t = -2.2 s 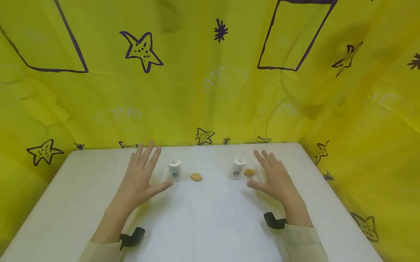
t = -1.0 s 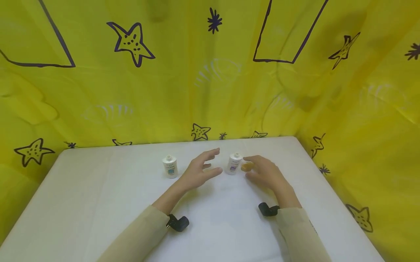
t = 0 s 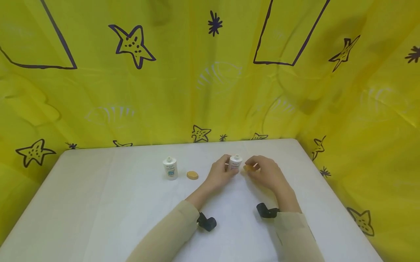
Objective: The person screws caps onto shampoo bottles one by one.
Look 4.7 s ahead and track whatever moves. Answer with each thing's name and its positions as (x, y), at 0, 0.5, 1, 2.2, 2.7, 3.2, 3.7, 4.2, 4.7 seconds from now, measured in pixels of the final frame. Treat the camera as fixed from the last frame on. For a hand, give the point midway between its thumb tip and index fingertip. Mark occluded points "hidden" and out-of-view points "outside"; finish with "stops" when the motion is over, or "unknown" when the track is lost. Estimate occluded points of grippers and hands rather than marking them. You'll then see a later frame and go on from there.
white shampoo bottle with purple label: (234, 164) (224, 168) (220, 180) (217, 179) (217, 179) (218, 181) (217, 179) stops
orange bottle cap: (249, 168) (242, 160) (227, 169) (226, 170) (227, 171) (228, 174) (226, 172) stops
left hand: (240, 165) (228, 169) (225, 181) (223, 180) stops
right hand: (251, 169) (245, 161) (233, 172) (233, 177) (232, 177) stops

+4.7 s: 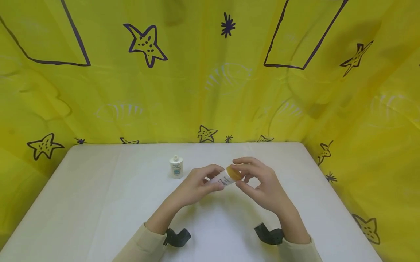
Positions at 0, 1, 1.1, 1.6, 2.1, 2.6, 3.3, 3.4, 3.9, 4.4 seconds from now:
white shampoo bottle with purple label: (223, 179) (226, 181) (226, 181) (225, 176) (234, 170) (247, 168) stops
orange bottle cap: (234, 172) (237, 175) (237, 174) (234, 169) (238, 161) (250, 160) stops
left hand: (228, 182) (233, 183) (232, 182) (230, 178) (239, 170) (250, 166) (242, 165) (236, 165) (201, 163) (169, 154)
right hand: (237, 177) (239, 176) (238, 176) (236, 169) (240, 173) (253, 168) (259, 163) (262, 160) (226, 165) (199, 174)

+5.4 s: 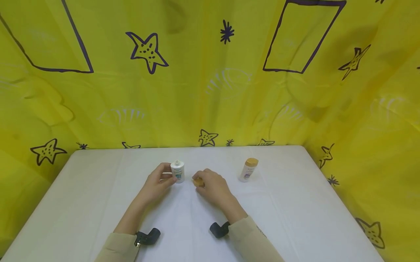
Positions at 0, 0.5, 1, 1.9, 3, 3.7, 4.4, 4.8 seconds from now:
white shampoo bottle with teal label: (178, 172) (178, 172) (184, 171) (198, 184) (195, 183) (198, 186) stops
orange bottle cap: (198, 181) (200, 184) (206, 178) (207, 174) (206, 174) (209, 178) stops
left hand: (178, 173) (180, 171) (186, 171) (201, 184) (200, 183) (202, 185) stops
right hand: (198, 184) (200, 184) (209, 180) (212, 177) (211, 180) stops

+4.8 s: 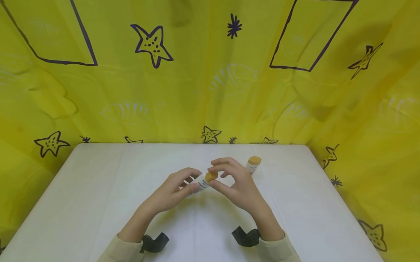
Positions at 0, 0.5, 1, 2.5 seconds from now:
white shampoo bottle with teal label: (200, 183) (199, 181) (194, 191) (199, 181)

